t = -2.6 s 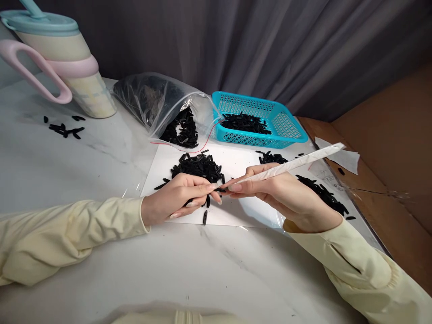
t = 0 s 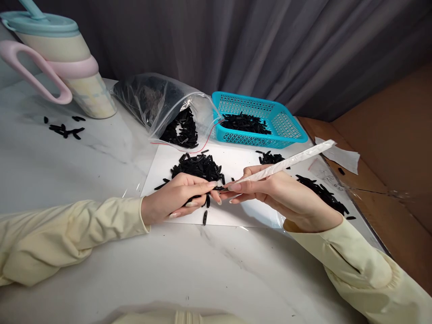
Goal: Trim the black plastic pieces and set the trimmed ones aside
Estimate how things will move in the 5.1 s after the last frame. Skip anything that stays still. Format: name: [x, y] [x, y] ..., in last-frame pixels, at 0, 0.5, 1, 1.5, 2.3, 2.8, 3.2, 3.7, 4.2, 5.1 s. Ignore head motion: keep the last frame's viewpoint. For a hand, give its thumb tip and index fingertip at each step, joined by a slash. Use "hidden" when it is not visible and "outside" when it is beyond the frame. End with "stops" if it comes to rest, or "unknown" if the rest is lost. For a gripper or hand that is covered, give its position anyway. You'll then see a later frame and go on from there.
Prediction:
long white-wrapped trimming tool: [280, 166] [276, 165] [316, 100] [234, 201] stops
small black plastic piece: hidden hidden hidden [228, 181] [224, 224] [226, 219] [224, 216] [225, 219] [226, 218] [227, 214]
handful of black plastic pieces: [192, 199] [194, 196] [192, 199] [190, 200] [191, 221] [192, 222] [192, 220] [192, 221] [191, 220] [193, 216]
left hand: [218, 182]/[217, 204] [216, 178]/[217, 203] [217, 183]/[221, 201] [215, 188]/[228, 178] [223, 210]/[221, 215] [224, 214]/[216, 217] [223, 208]/[212, 215] [223, 213]/[214, 226] [222, 214]/[215, 224] [224, 211]/[215, 218]
right hand: [231, 188]/[245, 192] [230, 186]/[245, 190] [260, 118]/[262, 120] [235, 196]/[229, 188] [227, 231]/[226, 231] [228, 224]/[229, 228] [224, 226]/[227, 227] [225, 225]/[226, 227] [226, 226]/[224, 223] [228, 220]/[226, 222]

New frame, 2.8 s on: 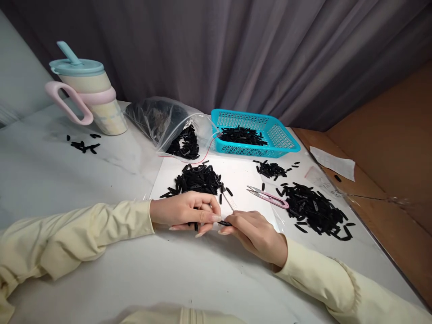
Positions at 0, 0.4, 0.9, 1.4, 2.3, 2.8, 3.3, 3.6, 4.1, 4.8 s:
small black plastic piece: [225, 223] [223, 221] [224, 223] [225, 222] [226, 218] [225, 216] [222, 214] [221, 214] [221, 216] [234, 203]
handful of black plastic pieces: [194, 225] [195, 223] [194, 225] [194, 224] [195, 220] [194, 219] stops
left hand: [223, 218]/[216, 221] [222, 212]/[212, 220] [222, 216]/[214, 229] [221, 218]/[215, 228] [222, 215]/[215, 222] [222, 217]/[218, 218] [220, 217]/[216, 215] [219, 216]/[213, 214] [218, 215]/[214, 214] [221, 210]/[223, 207]
right hand: [227, 227]/[228, 232] [223, 229]/[227, 232] [224, 228]/[225, 231] [224, 229]/[224, 227] [227, 224]/[226, 226] [227, 223]/[226, 223] [228, 221]/[224, 221] [225, 224]/[226, 223] [223, 222]/[223, 224] [237, 206]/[236, 209]

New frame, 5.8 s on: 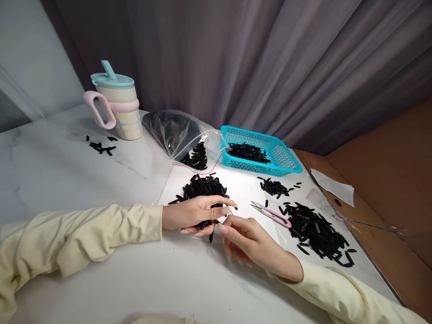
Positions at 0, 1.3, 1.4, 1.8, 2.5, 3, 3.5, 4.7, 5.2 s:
small black plastic piece: hidden hidden hidden [227, 210] [229, 218] [229, 217] [230, 217] [228, 220] [228, 221]
left hand: [231, 209]/[237, 207] [231, 216]/[231, 217] [232, 214]/[227, 217] [230, 206]/[217, 218] [228, 213]/[223, 228] [226, 211]/[222, 224] [225, 211]/[221, 225] [224, 214]/[221, 227] [225, 216]/[220, 229]
right hand: [219, 226]/[223, 242] [236, 216]/[230, 210] [236, 214]/[232, 210] [237, 217]/[231, 215] [238, 212]/[236, 227] [238, 217]/[234, 230] [240, 216]/[227, 225] [235, 218]/[226, 230] [236, 220]/[229, 233]

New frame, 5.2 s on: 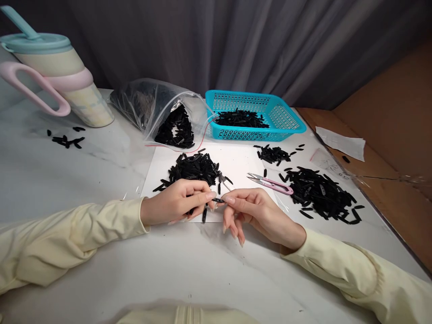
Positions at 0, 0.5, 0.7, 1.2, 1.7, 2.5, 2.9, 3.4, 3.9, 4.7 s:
left hand: [214, 194]/[211, 208] [215, 195]/[213, 209] [215, 195]/[213, 210] [215, 196]/[210, 209] [215, 198]/[208, 211] [215, 200]/[213, 210] [216, 202]/[214, 207] [216, 204]/[217, 202] stops
right hand: [226, 197]/[220, 212] [229, 199]/[224, 212] [228, 200]/[225, 213] [220, 214]/[220, 212] [218, 210]/[221, 214] [219, 215]/[223, 212] [227, 194]/[227, 211] [226, 195]/[228, 211] [225, 205]/[227, 216] [223, 209]/[229, 215]

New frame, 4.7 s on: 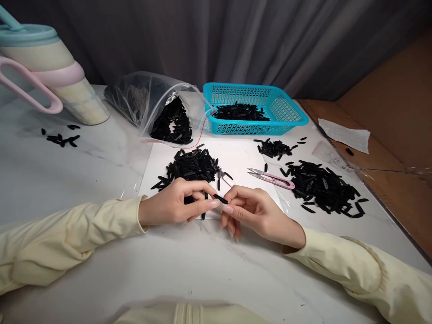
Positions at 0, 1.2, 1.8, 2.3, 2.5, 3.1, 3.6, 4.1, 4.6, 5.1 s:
handful of black plastic pieces: hidden hidden hidden hidden hidden hidden [189, 214] [189, 214] [186, 204] [184, 193]
left hand: [214, 203]/[216, 203] [215, 195]/[207, 212] [215, 197]/[207, 212] [214, 197]/[206, 212] [214, 197]/[206, 212] [215, 196]/[207, 213] [214, 195]/[204, 213] [215, 194]/[204, 213] [245, 104]/[232, 122] [238, 104]/[227, 115]
right hand: [223, 206]/[229, 212] [222, 206]/[218, 214] [223, 206]/[215, 216] [226, 200]/[222, 215] [224, 201]/[222, 215] [225, 197]/[223, 213] [227, 197]/[221, 214] [222, 203]/[221, 218] [305, 186]/[282, 183] [296, 191]/[279, 189]

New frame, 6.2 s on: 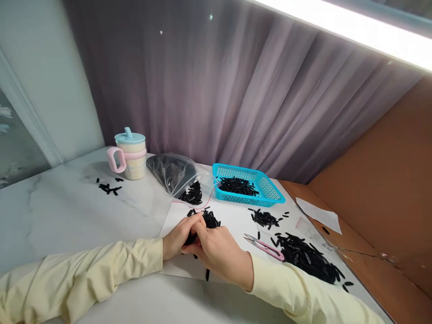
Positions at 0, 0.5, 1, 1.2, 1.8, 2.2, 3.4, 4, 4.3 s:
left hand: [204, 211]/[201, 233] [213, 237]/[202, 253] [211, 243]/[205, 255] [211, 241]/[208, 251] [211, 254]/[215, 251] [213, 256]/[218, 256] [209, 258]/[210, 264] [209, 255]/[206, 264] [215, 254]/[208, 262]
right hand: [189, 244]/[195, 235] [207, 252]/[202, 262] [216, 256]/[207, 258] [219, 253]/[213, 256] [223, 253]/[218, 253] [223, 256]/[220, 251] [220, 264]/[215, 262] [220, 267]/[214, 263] [215, 270]/[213, 244]

